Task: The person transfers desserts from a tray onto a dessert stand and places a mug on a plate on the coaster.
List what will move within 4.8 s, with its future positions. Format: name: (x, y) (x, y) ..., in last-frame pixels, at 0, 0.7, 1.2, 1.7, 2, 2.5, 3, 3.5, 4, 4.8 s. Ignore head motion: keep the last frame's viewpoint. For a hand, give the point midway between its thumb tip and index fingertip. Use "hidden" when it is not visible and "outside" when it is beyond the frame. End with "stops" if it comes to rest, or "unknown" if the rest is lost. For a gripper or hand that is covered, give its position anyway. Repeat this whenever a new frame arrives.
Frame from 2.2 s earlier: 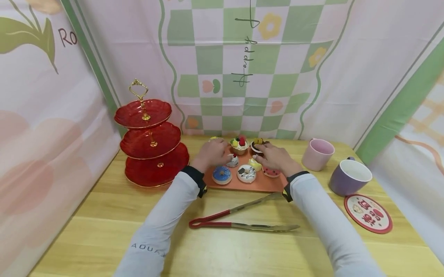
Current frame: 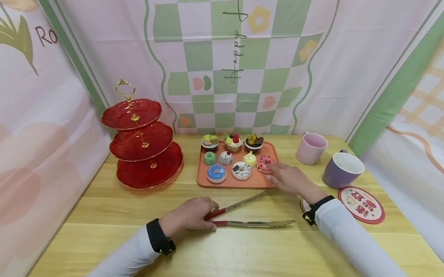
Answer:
metal tongs with red handle: (234, 215) (235, 215) (234, 214) (233, 215) (233, 214) (233, 212) (225, 190) (217, 176) (212, 169) (199, 157)
left hand: (225, 222) (225, 223) (226, 221) (223, 222) (225, 223) (222, 220) (214, 200) (208, 191) (204, 185) (191, 176)
right hand: (275, 172) (281, 171) (289, 169) (293, 174) (292, 179) stops

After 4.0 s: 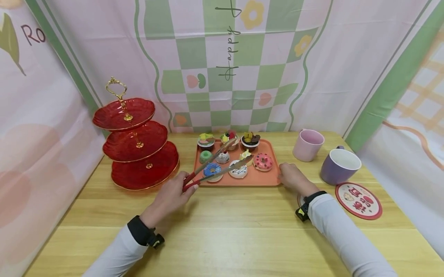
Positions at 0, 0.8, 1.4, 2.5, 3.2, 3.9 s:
metal tongs with red handle: (208, 168) (195, 157) (189, 156) (189, 157) (189, 154) (177, 156)
dark cupcake with yellow and green fruit: (206, 142) (206, 142) (206, 142) (205, 141) (205, 137) (197, 138)
left hand: (200, 184) (187, 176) (184, 174) (184, 174) (183, 172) (171, 175)

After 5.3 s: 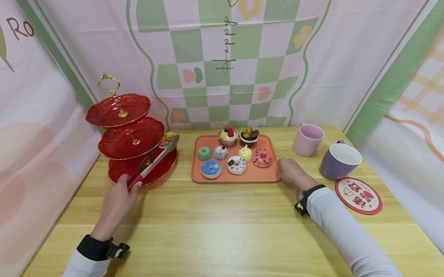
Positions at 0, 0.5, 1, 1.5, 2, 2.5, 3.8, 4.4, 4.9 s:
metal tongs with red handle: (149, 162) (144, 166) (143, 168) (143, 169) (144, 167) (142, 171) (136, 184) (139, 188) (151, 177)
dark cupcake with yellow and green fruit: (167, 140) (161, 147) (161, 149) stops
left hand: (141, 184) (134, 189) (134, 191) (135, 193) (136, 191) (134, 194) (128, 208) (132, 214) (142, 204)

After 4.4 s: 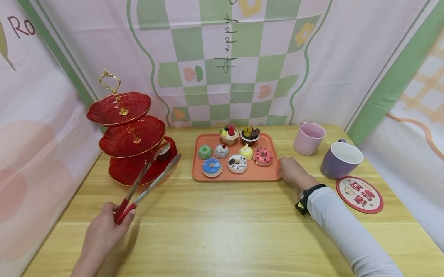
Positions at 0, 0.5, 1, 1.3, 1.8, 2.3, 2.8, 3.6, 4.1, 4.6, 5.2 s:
metal tongs with red handle: (140, 186) (151, 176) (166, 167) (172, 165) (181, 160) (189, 156) (196, 153) (206, 150) (209, 149) (207, 150) (204, 150)
left hand: (132, 212) (143, 202) (158, 192) (166, 186) (175, 179) (184, 175) (192, 171) (202, 164) (203, 164) (202, 164) (199, 165)

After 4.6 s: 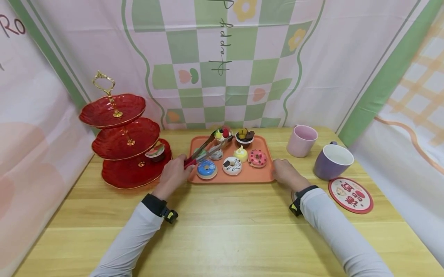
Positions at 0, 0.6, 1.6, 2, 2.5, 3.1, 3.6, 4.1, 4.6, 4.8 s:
metal tongs with red handle: (203, 152) (199, 152) (184, 157) (178, 160) (168, 166) (154, 172) (143, 177) (138, 180) (123, 184) (116, 187)
cream cupcake with red berries: (223, 136) (220, 135) (207, 136) (202, 140) (195, 144) (182, 148) (174, 152) (170, 154) (156, 157) (149, 160)
left hand: (197, 165) (194, 166) (177, 174) (171, 178) (160, 185) (145, 193) (135, 197) (129, 201) (112, 208) (103, 212)

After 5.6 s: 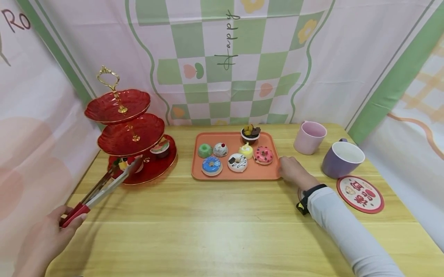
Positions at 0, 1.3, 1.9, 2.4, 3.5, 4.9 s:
metal tongs with red handle: (96, 193) (96, 188) (88, 194) (89, 197) (122, 187) (165, 166)
left hand: (85, 214) (86, 210) (75, 221) (73, 227) (105, 216) (155, 186)

